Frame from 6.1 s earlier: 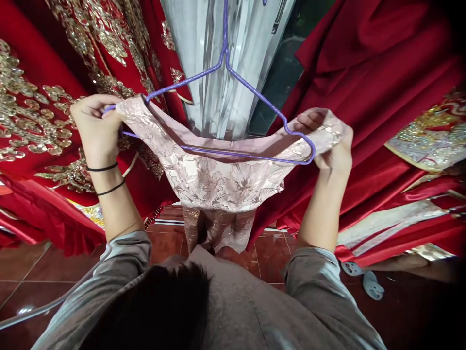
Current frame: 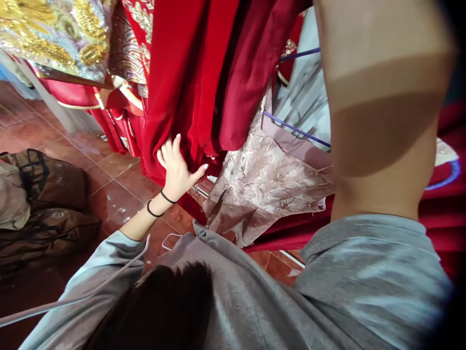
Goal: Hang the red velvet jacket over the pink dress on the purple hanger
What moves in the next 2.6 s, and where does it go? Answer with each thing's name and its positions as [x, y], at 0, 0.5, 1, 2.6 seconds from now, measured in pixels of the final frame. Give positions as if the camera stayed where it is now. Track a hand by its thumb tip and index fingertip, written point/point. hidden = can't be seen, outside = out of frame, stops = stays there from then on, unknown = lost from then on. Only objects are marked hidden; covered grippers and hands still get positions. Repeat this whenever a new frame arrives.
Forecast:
red velvet jacket: [204, 83] [209, 101] [176, 193] [198, 123]
left hand: [210, 167]/[179, 136] [151, 151]/[147, 153] [128, 144]/[148, 155] [202, 29]/[199, 28]

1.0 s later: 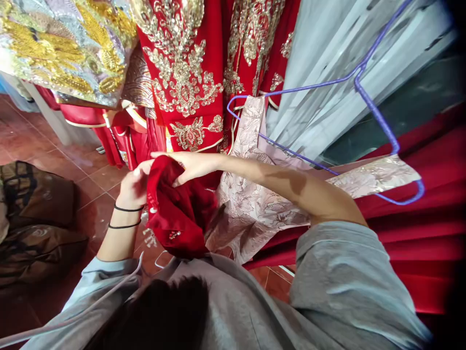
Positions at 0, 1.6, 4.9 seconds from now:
red velvet jacket: [178, 209] [202, 143] [257, 152]
purple hanger: [358, 78] [358, 78] [348, 75]
left hand: [138, 164]/[153, 172] [211, 73]/[209, 74] [277, 104]/[270, 109]
right hand: [176, 185]/[165, 174] [241, 77]/[230, 82] unknown

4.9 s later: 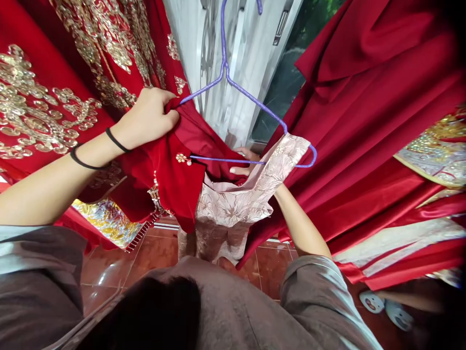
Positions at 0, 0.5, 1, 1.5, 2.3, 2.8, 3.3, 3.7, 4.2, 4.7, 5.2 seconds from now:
pink floral dress: [229, 204] [229, 204] [234, 199] [233, 196] [196, 237] stops
red velvet jacket: [178, 165] [184, 161] [184, 142] [241, 134] [220, 153] [211, 156] [208, 162] [205, 153] [211, 164] [210, 150] [211, 150]
left hand: [173, 112]/[171, 118] [174, 115]/[174, 113] [260, 164]/[252, 160] [252, 156]/[245, 163] [194, 170]/[178, 159] [200, 176]/[197, 185] [134, 123]/[141, 126] [125, 121]/[118, 146] [165, 120]/[150, 102] [197, 140]/[170, 112] [200, 162]/[200, 166]

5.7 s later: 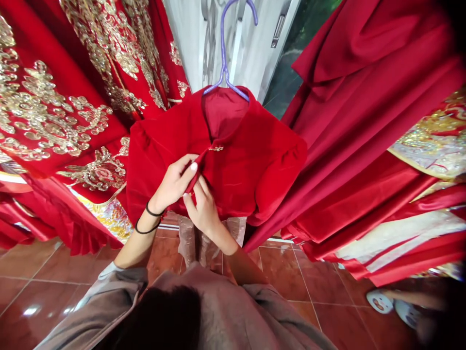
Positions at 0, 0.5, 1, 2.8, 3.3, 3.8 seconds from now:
red velvet jacket: [218, 165] [216, 166] [215, 165] [262, 241] hidden hidden
left hand: [197, 165]/[203, 162] [196, 179]/[188, 156] [165, 159]/[167, 157] unknown
right hand: [188, 194]/[188, 175] [244, 218]/[238, 220] [260, 215]/[269, 213] [274, 207]/[272, 211] unknown

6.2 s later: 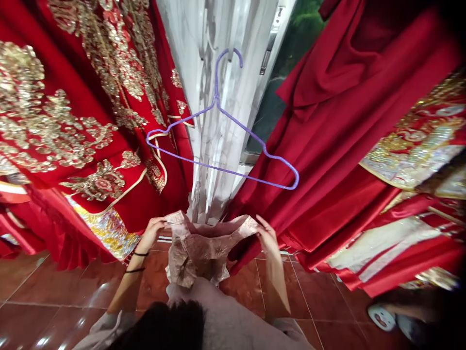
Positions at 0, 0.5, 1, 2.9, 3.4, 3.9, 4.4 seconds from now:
pink floral dress: [204, 248] [212, 247] [205, 229] [213, 199] [208, 206] stops
red velvet jacket: hidden hidden hidden hidden hidden [206, 261] [200, 225]
right hand: [253, 220]/[254, 216] [314, 186]/[365, 170] [280, 161]/[290, 145] unknown

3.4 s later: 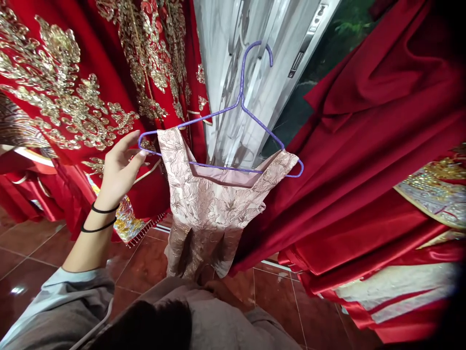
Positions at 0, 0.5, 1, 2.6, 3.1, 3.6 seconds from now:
red velvet jacket: hidden [202, 259] [202, 223] [142, 208] [175, 178] [187, 173]
left hand: [151, 151]/[141, 131] [136, 155]/[128, 136] [162, 195]/[190, 172] [109, 145]/[123, 157] [158, 104]/[175, 121] [186, 93]/[198, 111]

